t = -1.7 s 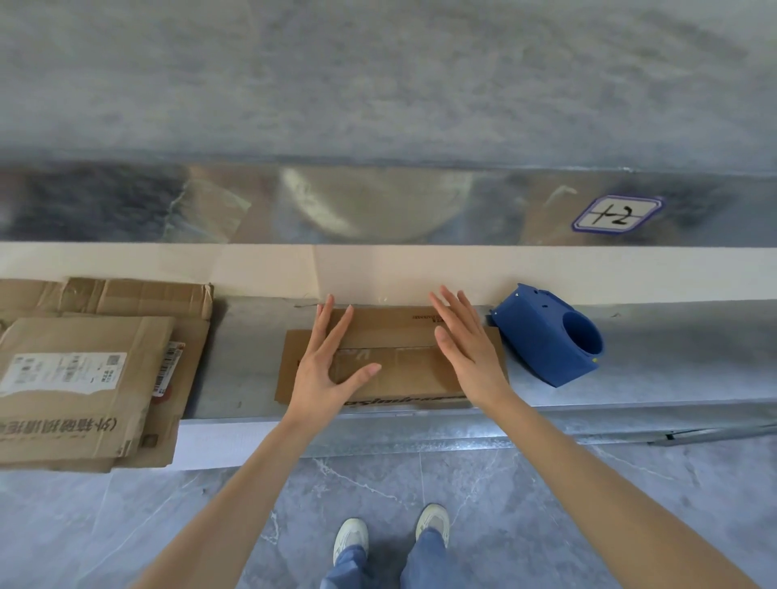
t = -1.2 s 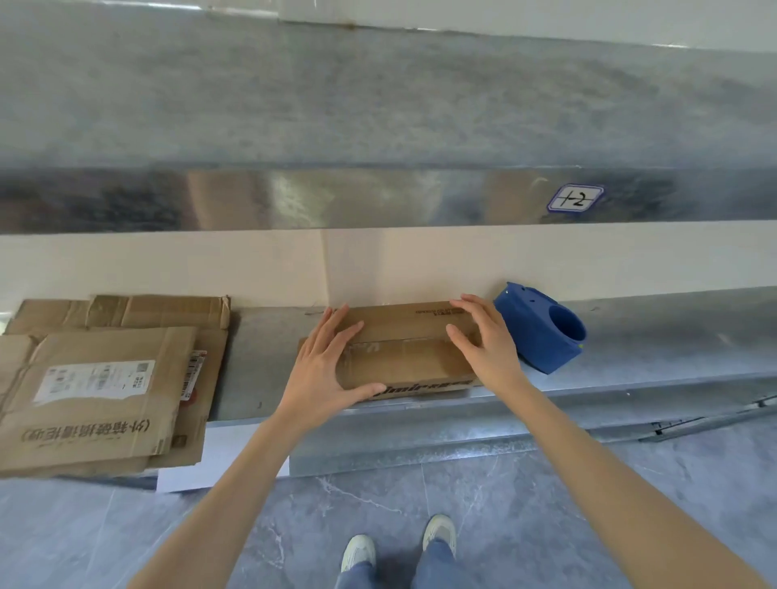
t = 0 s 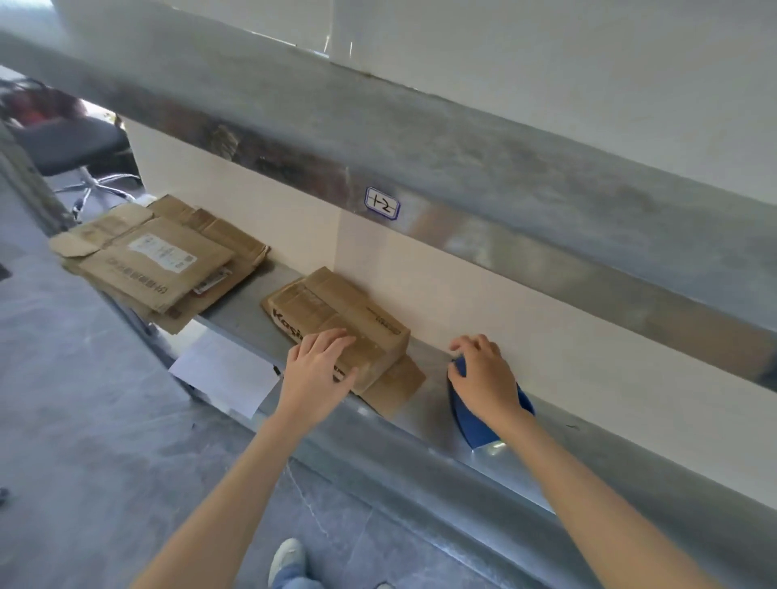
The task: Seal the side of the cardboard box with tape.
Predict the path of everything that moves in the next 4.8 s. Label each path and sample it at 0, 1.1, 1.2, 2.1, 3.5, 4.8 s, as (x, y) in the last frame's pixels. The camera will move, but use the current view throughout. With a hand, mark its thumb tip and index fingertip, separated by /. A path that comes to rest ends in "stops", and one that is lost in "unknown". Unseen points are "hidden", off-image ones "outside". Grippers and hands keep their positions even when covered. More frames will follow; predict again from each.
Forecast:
blue tape dispenser: (486, 404) (483, 391) (484, 390) (485, 393) (439, 393) (438, 379)
left hand: (357, 366)/(353, 337) (364, 374)/(358, 346) (371, 381)/(363, 348) (349, 389)/(350, 355) (310, 385)/(323, 376) (327, 373)/(341, 364)
right hand: (452, 362)/(451, 348) (474, 390)/(494, 350) (475, 391)/(493, 350) (480, 390)/(482, 348) (435, 402)/(417, 354) (433, 386)/(419, 340)

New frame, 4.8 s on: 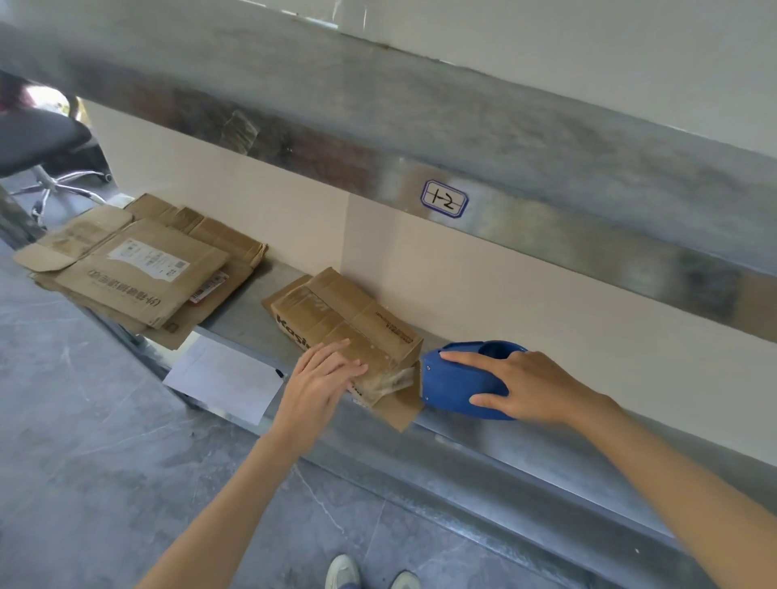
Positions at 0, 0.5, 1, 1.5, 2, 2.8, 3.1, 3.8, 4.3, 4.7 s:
small brown cardboard box: (347, 333) (347, 333) (347, 333) (347, 330) (323, 340) stops
blue tape dispenser: (475, 380) (478, 378) (476, 375) (474, 371) (422, 380) (464, 353) (451, 356) (425, 356) (466, 359) (463, 360)
left hand: (348, 379)/(362, 368) (357, 376)/(366, 369) (361, 395)/(361, 377) (383, 403)/(382, 357) (341, 409)/(349, 363) stops
right hand: (467, 386)/(452, 340) (473, 388)/(455, 345) (470, 385)/(450, 342) (466, 380)/(440, 335) (419, 387)/(387, 348) (458, 361)/(431, 320) (442, 362)/(418, 320) (404, 361)/(393, 320) (451, 367)/(461, 329) (458, 361)/(466, 326)

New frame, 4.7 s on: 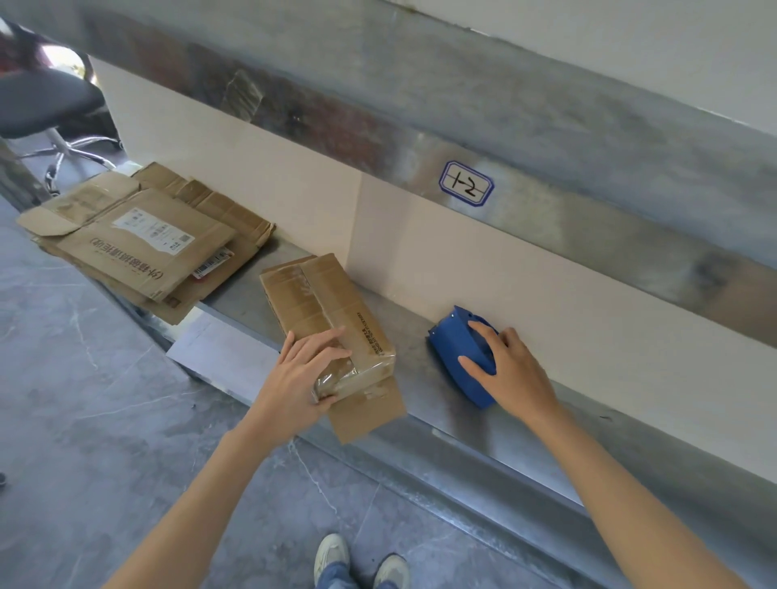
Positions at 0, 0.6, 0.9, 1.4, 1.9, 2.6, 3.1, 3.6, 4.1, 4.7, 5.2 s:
left hand: (340, 399)/(347, 354) (347, 385)/(335, 345) (341, 389)/(334, 348) (322, 374)/(328, 348) (314, 383)/(328, 353) (301, 385)/(324, 355) (314, 376)/(324, 357) (340, 389)/(328, 353) (342, 392)/(329, 350) (340, 371)/(329, 359) (330, 384)/(326, 354)
right hand: (464, 357)/(474, 321) (362, 378)/(352, 322) (360, 374)/(351, 326) (365, 349)/(352, 326) (386, 349)/(360, 326) (387, 339)/(360, 324) (375, 342)/(362, 322) (369, 373)/(359, 321) (378, 375)/(360, 321) (342, 364)/(358, 331) (366, 377)/(356, 328)

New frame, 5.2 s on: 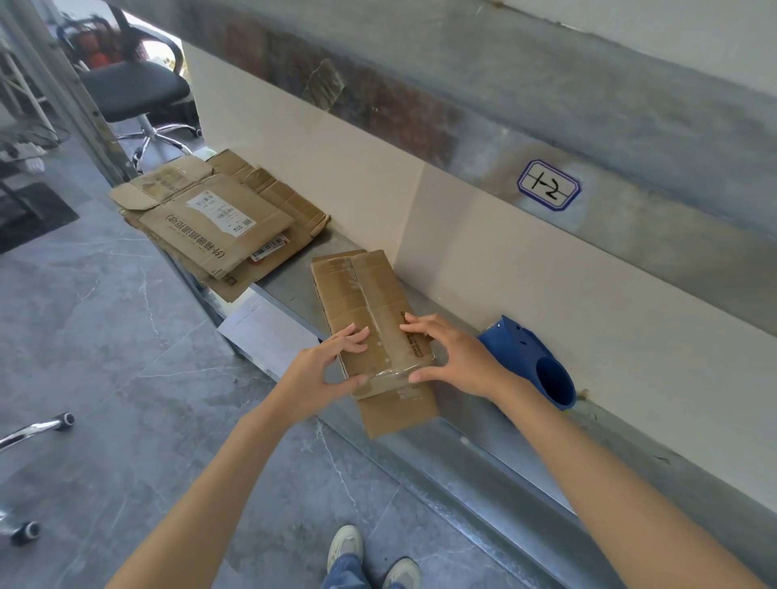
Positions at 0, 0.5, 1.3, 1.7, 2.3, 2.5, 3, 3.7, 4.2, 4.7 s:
small brown cardboard box: (373, 322) (372, 322) (371, 312) (364, 305) (363, 303) (362, 305) (353, 320) (304, 310) (302, 333) (346, 306)
left hand: (369, 378)/(368, 348) (366, 392)/(368, 345) (381, 359)/(379, 308) (325, 308)/(332, 257) (332, 327)/(334, 261) (333, 328)/(334, 260) (284, 339)/(328, 259) (252, 376)/(259, 281) (296, 389)/(254, 349) (329, 371)/(326, 333)
right hand: (405, 377)/(399, 326) (422, 370)/(401, 326) (432, 340)/(430, 304) (405, 330)/(437, 300) (357, 347)/(426, 302) (366, 347)/(426, 303) (376, 373)/(421, 312) (344, 334)/(388, 293) (295, 414)/(328, 332) (394, 351)/(373, 310)

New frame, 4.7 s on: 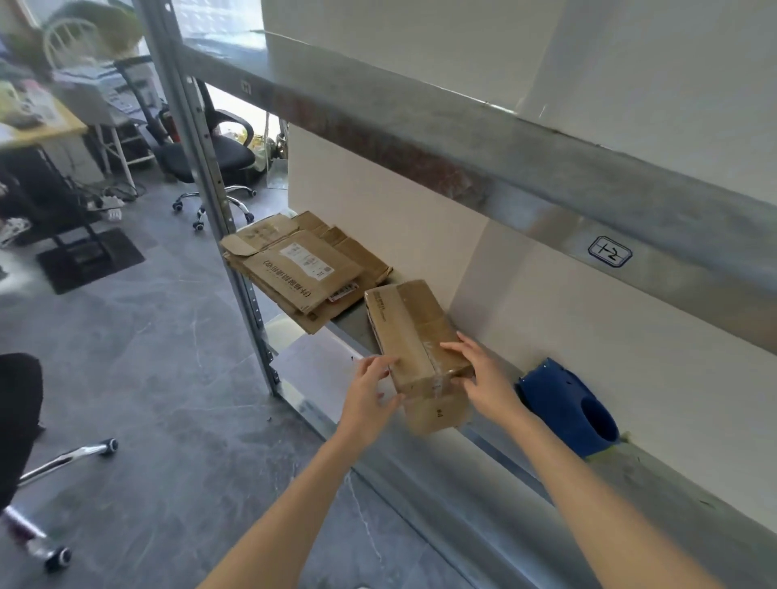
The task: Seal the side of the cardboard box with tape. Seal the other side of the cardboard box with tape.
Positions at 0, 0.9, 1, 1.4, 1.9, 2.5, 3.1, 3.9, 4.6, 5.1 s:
blue tape dispenser: (568, 408) (568, 408) (568, 408) (563, 407) (561, 409) (526, 371) (505, 383) (516, 392) (509, 401) (506, 399)
left hand: (402, 394)/(402, 360) (429, 374)/(414, 340) (429, 373)/(412, 338) (445, 376)/(425, 339) (445, 391)/(426, 355) (460, 366)/(455, 336) (434, 368)/(463, 357) (403, 371)/(410, 373) (413, 380)/(423, 358) (420, 377)/(421, 377)
right hand: (456, 381)/(439, 345) (492, 365)/(493, 335) (517, 370)/(520, 342) (547, 411)/(564, 371) (553, 416)/(567, 365) (526, 391)/(524, 337) (509, 409)/(493, 358) (516, 405)/(499, 350) (505, 409)/(491, 357) (500, 407)/(493, 354)

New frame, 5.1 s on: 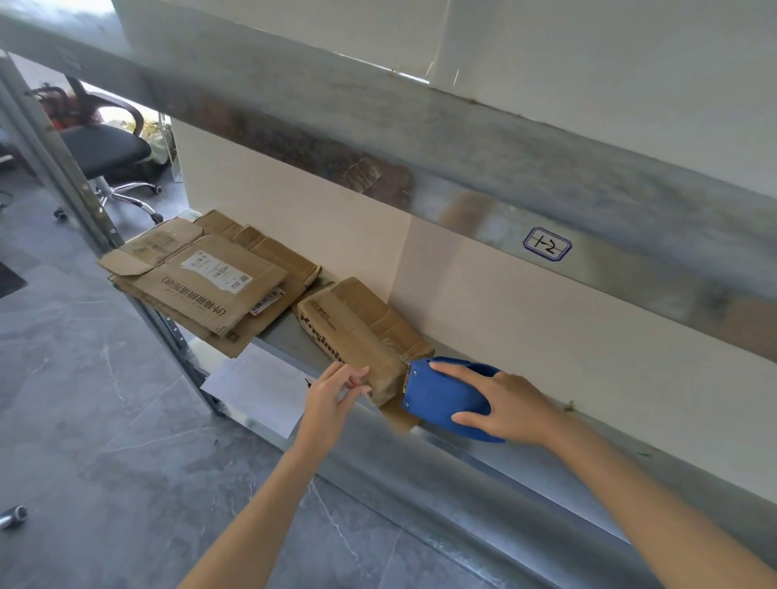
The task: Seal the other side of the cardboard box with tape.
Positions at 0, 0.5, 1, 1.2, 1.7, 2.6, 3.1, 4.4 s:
blue tape dispenser: (456, 397) (456, 395) (453, 393) (453, 393) (455, 380) (472, 384) (519, 365) (476, 375)
left hand: (365, 387)/(365, 388) (366, 387)/(363, 378) (374, 393)/(360, 379) (363, 388)/(358, 379) (396, 413)/(390, 363) (368, 413)/(380, 367) stops
right hand: (451, 409)/(437, 355) (451, 406)/(432, 354) (450, 404)/(431, 352) (450, 405)/(429, 353) (447, 394)/(428, 344) (467, 395)/(441, 352) (512, 372)/(489, 329) (460, 384)/(457, 342)

